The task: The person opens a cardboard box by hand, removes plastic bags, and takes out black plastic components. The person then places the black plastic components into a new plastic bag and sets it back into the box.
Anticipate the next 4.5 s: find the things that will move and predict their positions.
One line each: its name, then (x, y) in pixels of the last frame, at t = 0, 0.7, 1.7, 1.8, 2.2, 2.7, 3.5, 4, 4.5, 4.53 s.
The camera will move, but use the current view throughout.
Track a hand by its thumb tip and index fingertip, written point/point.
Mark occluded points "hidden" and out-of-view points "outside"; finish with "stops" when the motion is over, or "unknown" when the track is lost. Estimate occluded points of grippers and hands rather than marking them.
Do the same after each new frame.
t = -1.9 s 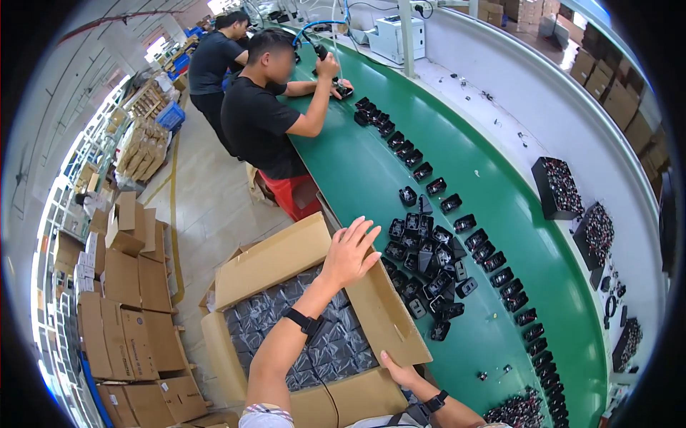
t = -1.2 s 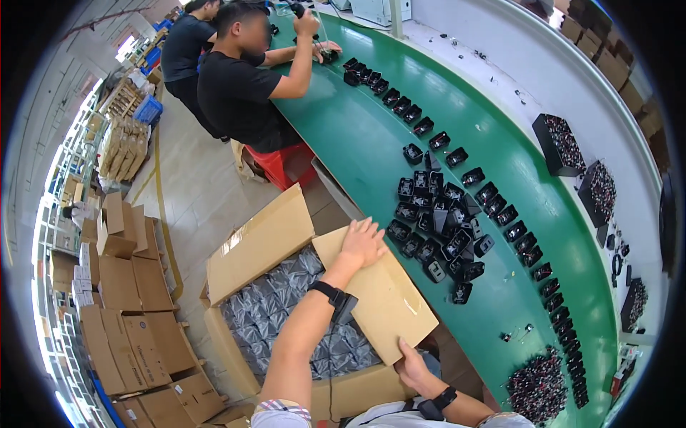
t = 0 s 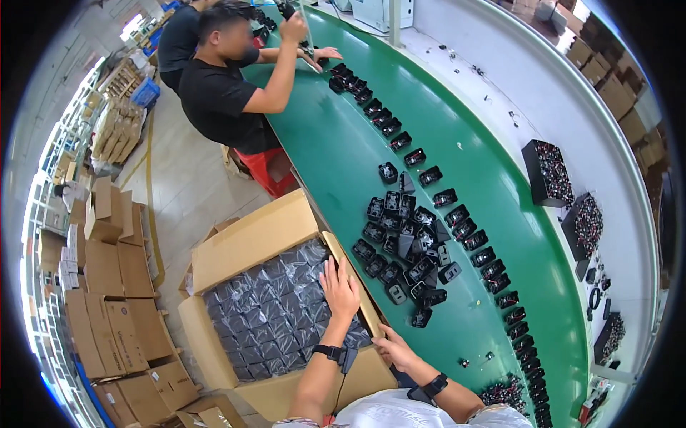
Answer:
left hand: (352, 280)/(343, 259) (308, 337)/(293, 323) (255, 382)/(250, 374) (254, 382)/(250, 375) (255, 382)/(251, 375) (255, 381)/(252, 375) (256, 385)/(252, 380) (254, 401)/(248, 395) (240, 401)/(238, 397) (239, 401)/(236, 397)
right hand: (373, 340)/(380, 326) (367, 333)/(369, 322) (347, 293)/(352, 290) (351, 290)/(355, 288) (358, 288)/(359, 287) (344, 285)/(348, 274) (329, 303)/(327, 295) (255, 379)/(247, 370) (256, 375)/(257, 372) (256, 375)/(257, 373)

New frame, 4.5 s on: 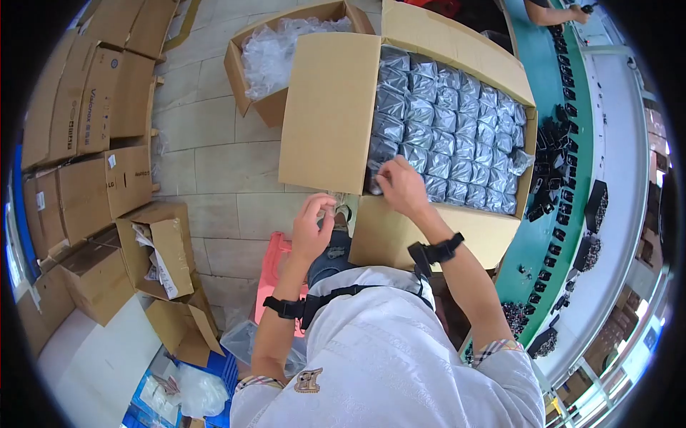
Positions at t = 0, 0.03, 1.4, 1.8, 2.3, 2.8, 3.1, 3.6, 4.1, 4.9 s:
bunch of clear plastic bags: (375, 178) (377, 179) (355, 201) (342, 194) (326, 184) (364, 187) (382, 169) (374, 175) (375, 176) (386, 172)
clear plastic bag: hidden hidden hidden hidden hidden (391, 124) (382, 122) (403, 106) hidden hidden
left hand: (330, 211)/(333, 203) (329, 211)/(331, 203) (368, 186)/(363, 178) (387, 163)/(381, 144) (340, 180)/(336, 169) (372, 180)/(368, 174) (388, 174)/(380, 168) (370, 167)/(364, 162) (375, 169)/(364, 174) (394, 156)/(384, 151)
right hand: (382, 178)/(385, 175) (386, 179)/(389, 177) (391, 146)/(397, 147) (405, 148)/(409, 142) (387, 157)/(389, 153) (395, 146)/(396, 140) (376, 118)/(376, 111) (420, 122)/(420, 119) (395, 118)/(396, 112) (396, 148)/(400, 148)

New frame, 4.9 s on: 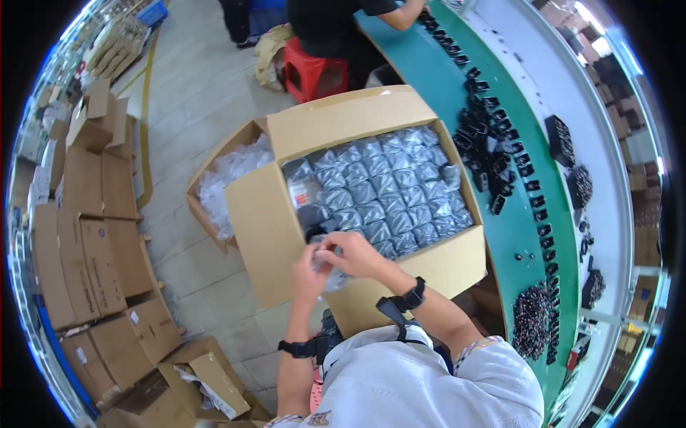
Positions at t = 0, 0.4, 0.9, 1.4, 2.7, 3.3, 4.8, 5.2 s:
bunch of clear plastic bags: (330, 267) (327, 283) (317, 287) (294, 290) (334, 306) (340, 264) (348, 258) (332, 281)
left hand: (330, 252)/(321, 252) (320, 266)/(319, 270) (305, 267)/(303, 265) (281, 268)/(286, 274) (326, 291)/(319, 288) (342, 260)/(334, 250) (357, 267)/(339, 242) (329, 278)/(324, 267)
right hand: (324, 249)/(330, 245) (321, 185)/(321, 178) (361, 121)/(360, 119) (460, 97)/(468, 86) (301, 177)/(302, 173) (345, 249)/(344, 245) (348, 254)/(347, 249) (327, 199)/(326, 193)

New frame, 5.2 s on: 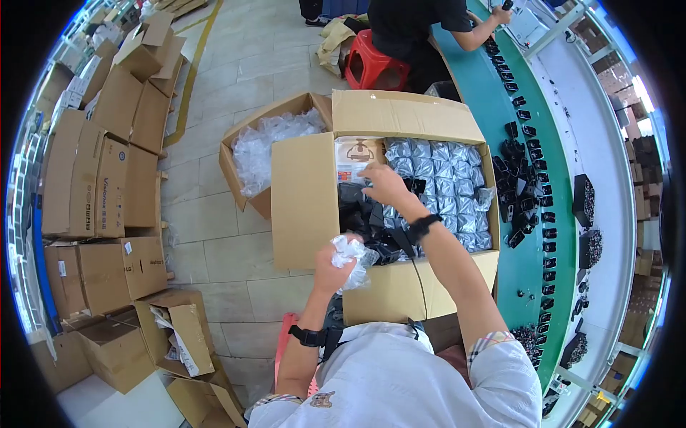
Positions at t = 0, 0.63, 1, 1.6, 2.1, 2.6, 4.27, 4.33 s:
bunch of clear plastic bags: (353, 260) (360, 234) (348, 268) (335, 257) (348, 241) (365, 238) (347, 229) (343, 235)
clear plastic bag: (349, 193) (349, 193) (349, 190) (350, 199) (364, 227) hidden hidden hidden
left hand: (350, 257)/(348, 244) (362, 233)/(352, 200) (347, 264)/(343, 251) (337, 250)/(332, 228) (353, 232)/(346, 214) (357, 239)/(355, 222) (342, 219)/(340, 214) (338, 220)/(336, 216)
right hand: (365, 183)/(365, 178) (374, 206)/(376, 202) (340, 185)/(340, 174) (360, 192)/(362, 190) (376, 202)/(372, 199) (393, 147)/(394, 146) (377, 169)/(379, 168) (376, 169)/(378, 169)

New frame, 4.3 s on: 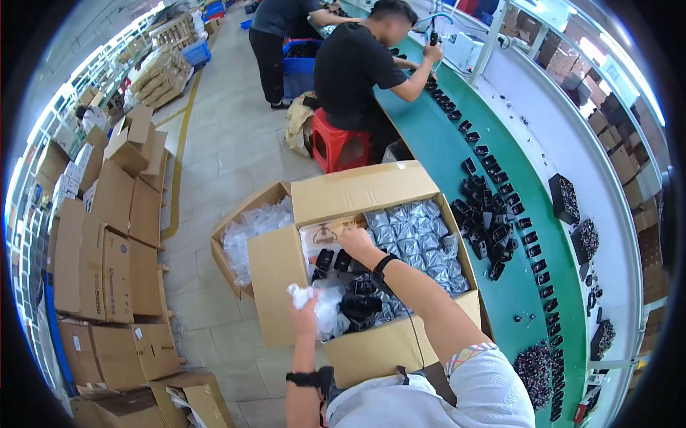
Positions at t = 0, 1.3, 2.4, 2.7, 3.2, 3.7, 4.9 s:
bunch of clear plastic bags: (320, 307) (326, 328) (337, 327) (334, 328) (335, 312) (319, 302) (332, 319)
clear plastic bag: hidden hidden (358, 251) (357, 255) (341, 281) hidden hidden
left hand: (314, 296)/(311, 292) (323, 321)/(321, 312) (335, 322)/(329, 311) (333, 326)/(327, 314) (342, 308)/(328, 283) (317, 301)/(306, 289) (333, 321)/(326, 305)
right hand: (346, 242)/(348, 242) (343, 278)/(345, 269) (363, 259)/(362, 255) (360, 246)/(362, 245) (351, 289)/(351, 284) (372, 269)/(370, 262) (362, 291)/(360, 290)

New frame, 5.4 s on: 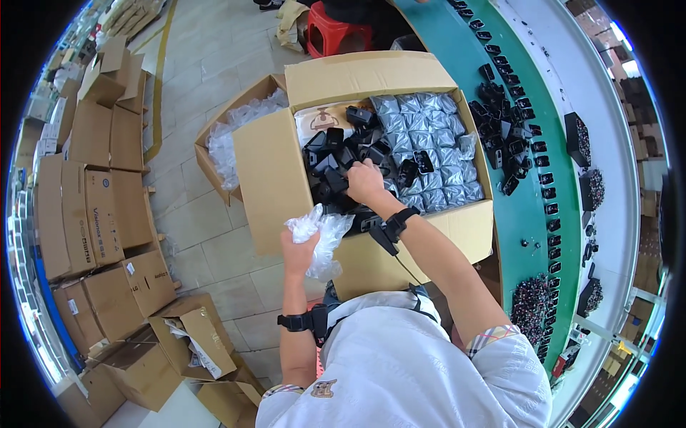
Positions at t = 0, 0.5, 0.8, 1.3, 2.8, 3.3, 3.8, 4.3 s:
bunch of clear plastic bags: (320, 238) (333, 233) (337, 218) (332, 236) (325, 246) (338, 250) (324, 229) (337, 239)
clear plastic bag: (356, 187) (356, 194) (349, 202) hidden hidden hidden hidden hidden
left hand: (316, 232)/(304, 221) (339, 223)/(321, 197) (337, 211)/(329, 199) (331, 223)/(322, 209) (322, 237)/(315, 220) (337, 247)/(332, 231) (327, 221)/(316, 216) (337, 230)/(327, 226)
right hand: (350, 188)/(352, 178) (370, 188)/(370, 189) (365, 205)/(364, 201) (361, 198)/(361, 186) (382, 195)/(378, 182) (382, 180)/(382, 177) (388, 209)/(383, 197) (379, 205)/(381, 203)

